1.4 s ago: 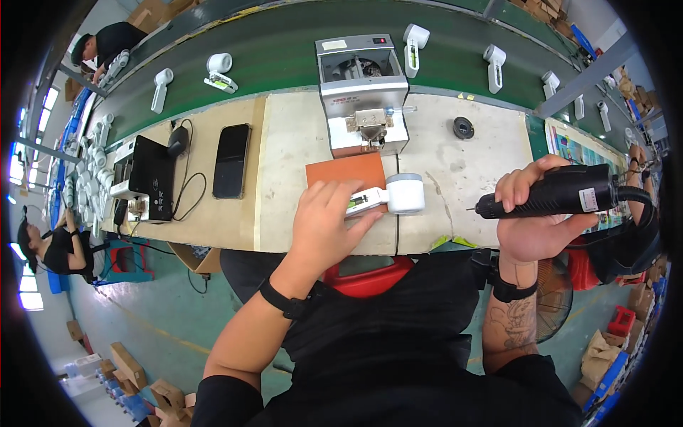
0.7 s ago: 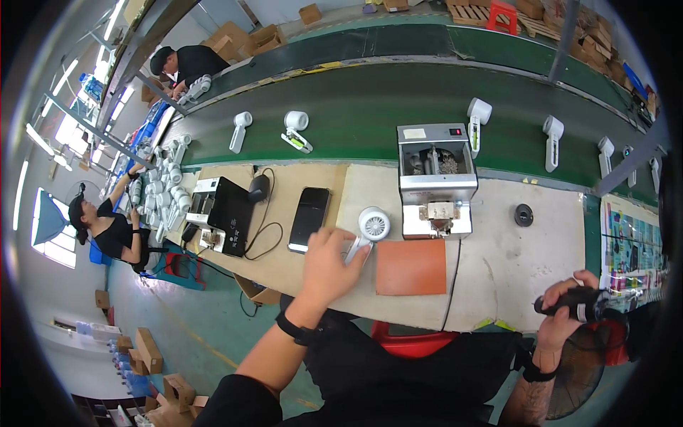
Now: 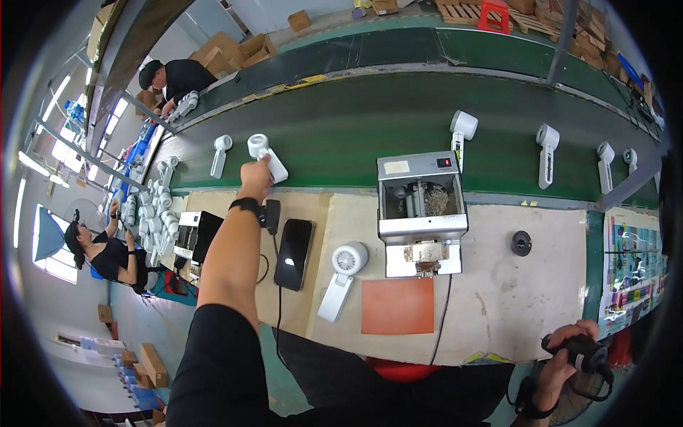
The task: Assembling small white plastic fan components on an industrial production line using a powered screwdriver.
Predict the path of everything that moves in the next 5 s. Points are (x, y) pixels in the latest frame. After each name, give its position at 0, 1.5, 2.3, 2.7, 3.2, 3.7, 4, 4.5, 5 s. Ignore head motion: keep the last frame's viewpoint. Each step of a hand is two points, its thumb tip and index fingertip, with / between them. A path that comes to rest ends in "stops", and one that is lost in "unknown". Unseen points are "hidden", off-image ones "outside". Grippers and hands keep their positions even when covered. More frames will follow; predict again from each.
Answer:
white handheld fan: (267, 157) (345, 327) (447, 386) (627, 313) (648, 249) (640, 252) stops
white handheld fan: (460, 136) (460, 136) (460, 136) (460, 136) (460, 136) (394, 118) (313, 146) (389, 340) (406, 300)
black electric screwdriver: (578, 351) (510, 304) (510, 304) (510, 304) (510, 304) (510, 304) (510, 304) (510, 262) (446, 236)
left hand: (272, 156)/(273, 163) (322, 348)/(355, 333) outside/(456, 402) (345, 320)/(347, 308) (385, 153)/(379, 151) (405, 138)/(393, 135) (332, 150)/(319, 133) (388, 341)/(392, 324) (411, 313)/(413, 301)

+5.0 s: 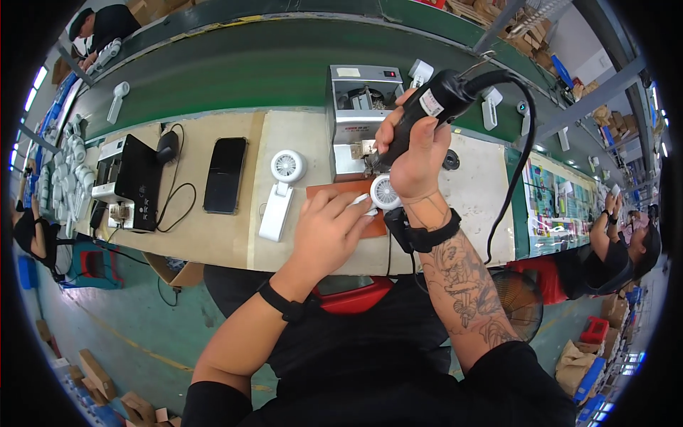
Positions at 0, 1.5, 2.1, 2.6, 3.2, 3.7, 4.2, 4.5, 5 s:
white handheld fan: (374, 196) (381, 209) (386, 205) (382, 208) (373, 209) (367, 209) (235, 130) (232, 69) (235, 73)
white handheld fan: (419, 74) (419, 74) (419, 74) (419, 74) (419, 74) (419, 74) (419, 74) (419, 74) (363, 63)
black electric screwdriver: (424, 115) (447, 147) (453, 135) (463, 146) (464, 173) (453, 178) (579, 232) (562, 245) (558, 252)
left hand: (369, 222)/(370, 208) (379, 226)/(393, 212) (382, 224)/(380, 198) (383, 223)/(379, 197) unknown
right hand: (435, 123)/(399, 102) (474, 158)/(424, 128) (483, 157)/(428, 114) (497, 168)/(433, 119) (497, 198)/(436, 150) (459, 213)/(423, 161) (608, 259)/(583, 212) (579, 262)/(555, 231) (568, 261)/(547, 238)

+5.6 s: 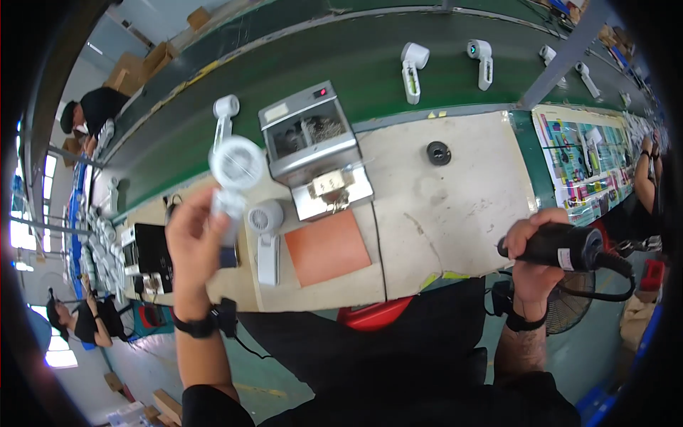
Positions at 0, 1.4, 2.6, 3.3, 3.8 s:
white handheld fan: (232, 190) (326, 263) (318, 263) (318, 264) (314, 273)
black electric screwdriver: (553, 246) (291, 243) (274, 214) (303, 270) (314, 282)
left hand: (230, 214)/(223, 192) (353, 270)/(342, 249) (345, 264)/(328, 243) (347, 264)/(330, 245) (342, 266)/(323, 246)
right hand: (569, 278)/(537, 214) (362, 239)/(329, 175) (311, 207)/(305, 157) (353, 280)/(337, 202) (348, 292)/(336, 214)

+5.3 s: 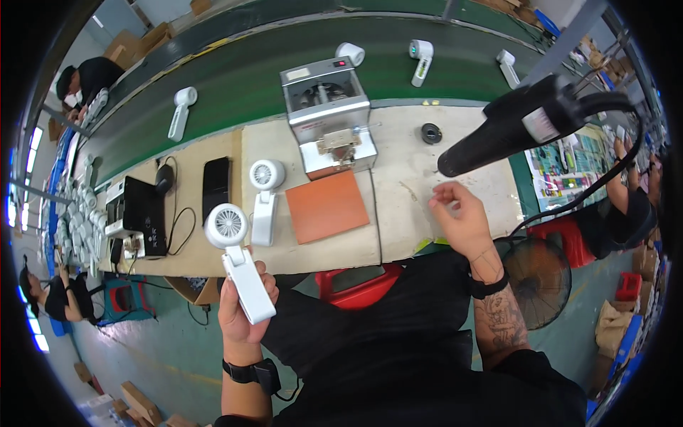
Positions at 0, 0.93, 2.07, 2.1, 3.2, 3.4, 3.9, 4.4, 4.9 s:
white handheld fan: (238, 259) (143, 301) hidden hidden hidden hidden outside (288, 398) (191, 87)
small clear-handled screwdriver: hidden (372, 127) (455, 296) (455, 296) (393, 318) (371, 330) (316, 391) (367, 377) (444, 314)
left hand: (230, 280)/(255, 256) (278, 266)/(259, 211) (246, 207)/(322, 178) (246, 211)/(323, 180) (251, 294)/(274, 198) (260, 283)/(271, 193) (183, 253)/(246, 213) (205, 187)/(250, 179) (202, 123)/(186, 127)
right hand: (439, 206)/(443, 191) (381, 121)/(389, 125) (471, 313)/(498, 295) (470, 311)/(498, 293) (410, 336)/(435, 319) (372, 361)/(404, 347) (344, 423)/(333, 423) (370, 408)/(375, 394) (435, 324)/(442, 317)

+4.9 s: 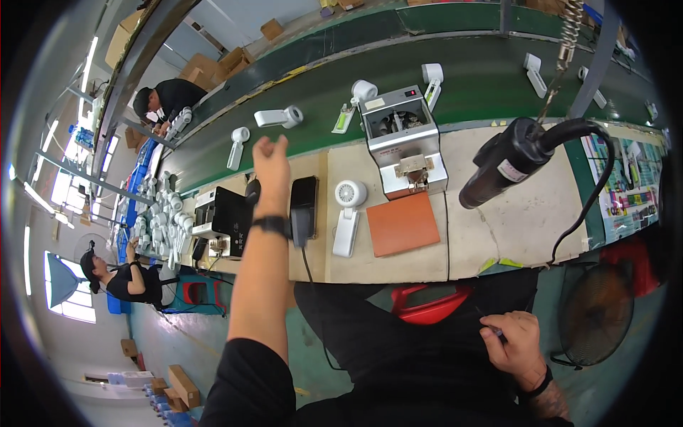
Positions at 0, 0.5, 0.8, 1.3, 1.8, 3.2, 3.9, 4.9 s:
white handheld fan: (348, 213) (319, 213) (276, 259) (290, 256) (294, 250) (287, 253) (294, 253) (321, 304)
white handheld fan: (280, 117) (246, 190) stops
small clear-handled screwdriver: (492, 326) (451, 283) (404, 271) (397, 270) (388, 278) (369, 248) (374, 248) hidden
left hand: (290, 144)/(275, 147) (352, 218)/(337, 216) (297, 237)/(329, 222) (333, 247)/(341, 222) (372, 255)/(336, 215) (366, 250)/(339, 211) (367, 254)/(342, 215) (346, 245)/(359, 223)
right hand: (483, 334)/(490, 328) (468, 290)/(467, 279) (417, 280)/(417, 264) (405, 282)/(412, 270) (397, 285)/(400, 274) (376, 256)/(384, 253) (385, 258)/(391, 249) (341, 241)/(335, 228)

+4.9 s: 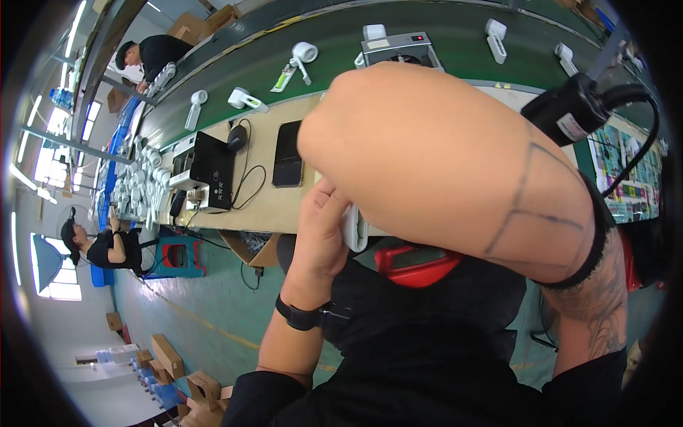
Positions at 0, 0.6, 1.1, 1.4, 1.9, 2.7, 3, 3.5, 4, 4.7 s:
white handheld fan: (354, 226) (337, 190) (341, 195) (335, 195) (345, 194) (333, 186) (329, 188) (325, 187) (283, 169) (358, 46)
small clear-handled screwdriver: hidden (400, 129) (390, 231) (417, 266) (437, 260) (421, 243) (388, 231) (368, 221) (421, 232) (470, 194)
left hand: (346, 185)/(360, 163) (323, 191)/(347, 189) (308, 206)/(360, 196) (305, 214)/(358, 197) (312, 214)/(365, 197) (315, 213)/(352, 186) (320, 215)/(345, 188) (326, 207)/(338, 180) (270, 175)/(299, 174) (364, 61)/(353, 55)
right hand: (354, 165)/(346, 148) (392, 194)/(406, 174) (374, 243)/(388, 225) (403, 314)/(423, 261) (417, 305)/(436, 252) (408, 262)/(422, 233) (407, 246)/(422, 241) (380, 233)/(396, 242) (438, 243)/(446, 243) (476, 207)/(477, 207)

